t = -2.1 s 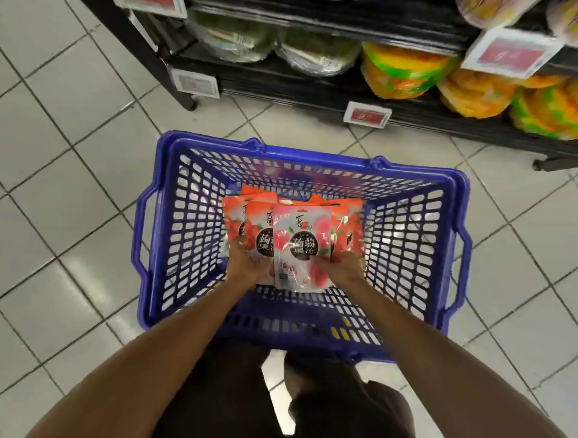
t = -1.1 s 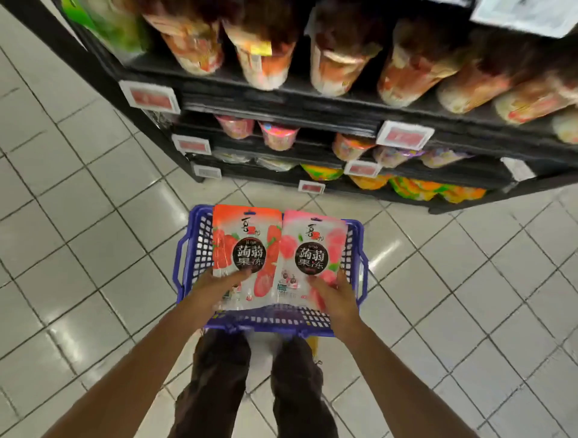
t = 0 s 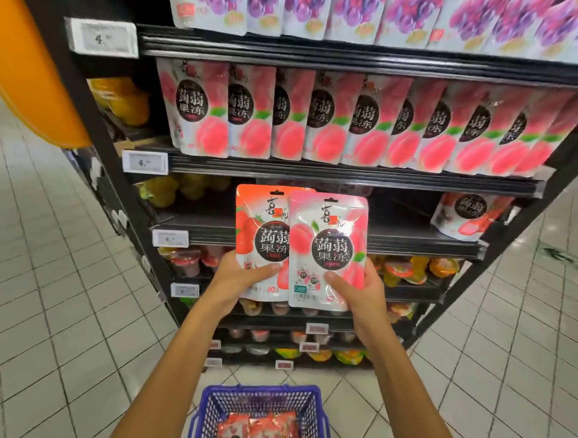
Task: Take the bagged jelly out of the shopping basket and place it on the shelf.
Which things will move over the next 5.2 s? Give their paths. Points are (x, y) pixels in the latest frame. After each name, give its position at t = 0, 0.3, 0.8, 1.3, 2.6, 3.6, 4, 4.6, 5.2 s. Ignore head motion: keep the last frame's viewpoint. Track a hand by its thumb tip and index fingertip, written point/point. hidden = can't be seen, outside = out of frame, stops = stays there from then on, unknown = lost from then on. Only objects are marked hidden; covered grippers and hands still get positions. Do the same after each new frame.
pink peach jelly pouch: (329, 251) (326, 237) (345, 241) (348, 253) (287, 189) (161, 106) (154, 108) (151, 106) (148, 106)
red strawberry jelly pouch: (267, 242) (266, 228) (281, 228) (282, 243) (233, 228) (207, 216) (207, 213) (209, 216) (237, 215)
left hand: (281, 266)/(276, 251) (280, 255)/(279, 238) (293, 257)/(292, 239) (296, 274)/(294, 256) (239, 252)/(238, 236) (211, 237)/(207, 228) (210, 229)/(208, 223) (211, 233)/(207, 224) (243, 240)/(242, 226)
right hand: (323, 276)/(338, 252) (319, 264)/(337, 240) (337, 269)/(355, 245) (342, 283)/(359, 256) (279, 214)/(295, 202) (152, 112)/(183, 110) (142, 130)/(177, 114) (157, 136)/(180, 107) (251, 176)/(264, 167)

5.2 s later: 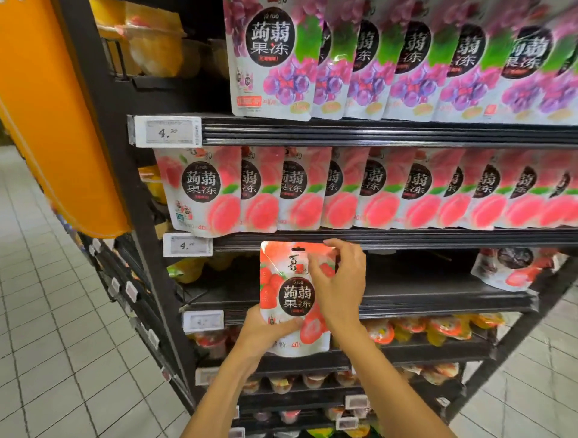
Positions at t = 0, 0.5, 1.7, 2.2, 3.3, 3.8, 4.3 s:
red strawberry jelly pouch: (296, 297) (431, 305) (477, 274) (482, 272) hidden hidden hidden
left hand: (306, 325)/(296, 306) (458, 332)/(439, 312) (494, 284)/(462, 257) (498, 284)/(477, 263) outside outside outside
right hand: (311, 253)/(324, 242) (454, 307)/(457, 303) (508, 282)/(508, 277) (516, 291)/(516, 277) outside outside outside

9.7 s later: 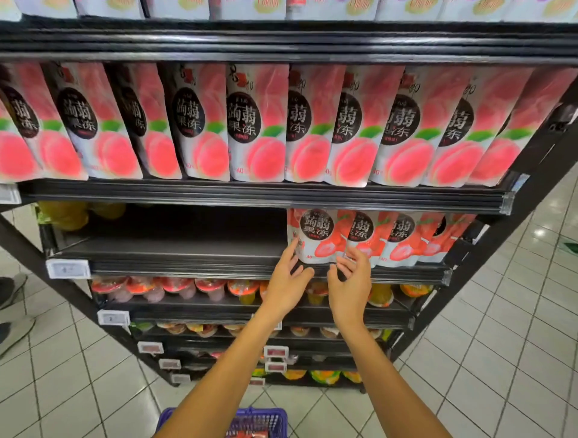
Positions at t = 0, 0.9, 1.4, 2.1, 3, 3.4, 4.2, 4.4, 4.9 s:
red strawberry jelly pouch: hidden outside outside outside (207, 364) (236, 330) (285, 249) (285, 235) (282, 235)
red strawberry jelly pouch: hidden outside outside outside (116, 345) (150, 316) (211, 267) (211, 267) (212, 262)
left hand: (311, 270)/(298, 237) outside outside outside (147, 359)/(145, 324) (172, 332)/(169, 300) (221, 283)/(211, 262) (221, 282)/(211, 262) (220, 276)/(211, 258)
right hand: (333, 263)/(346, 246) outside outside outside (197, 387)/(235, 367) (228, 345)/(257, 332) (270, 261)/(294, 247) (268, 237)/(306, 225) (264, 256)/(297, 236)

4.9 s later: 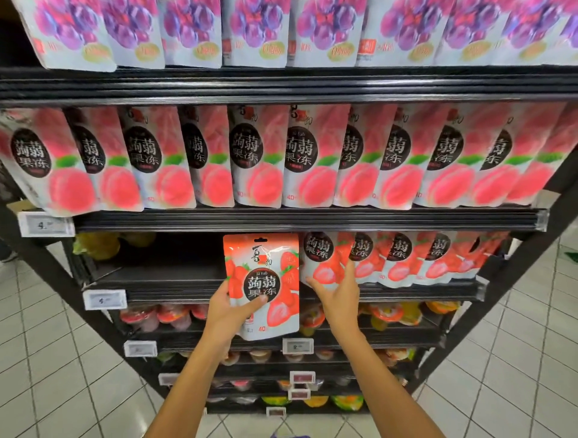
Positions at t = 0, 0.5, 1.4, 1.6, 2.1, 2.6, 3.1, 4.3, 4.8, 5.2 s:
red strawberry jelly pouch: (261, 285) (269, 288) (277, 286) (272, 271) (281, 257) stops
left hand: (266, 300)/(254, 282) (273, 303)/(260, 284) (280, 297)/(265, 279) (266, 278)/(247, 263) (277, 283)/(262, 255) (277, 288)/(267, 257) (254, 316)/(252, 294) unknown
right hand: (306, 277)/(335, 257) (321, 278)/(340, 261) (287, 299)/(289, 287) (284, 279)/(286, 268) (297, 270)/(298, 263) (306, 275)/(309, 270) (306, 304)/(314, 298) outside outside outside

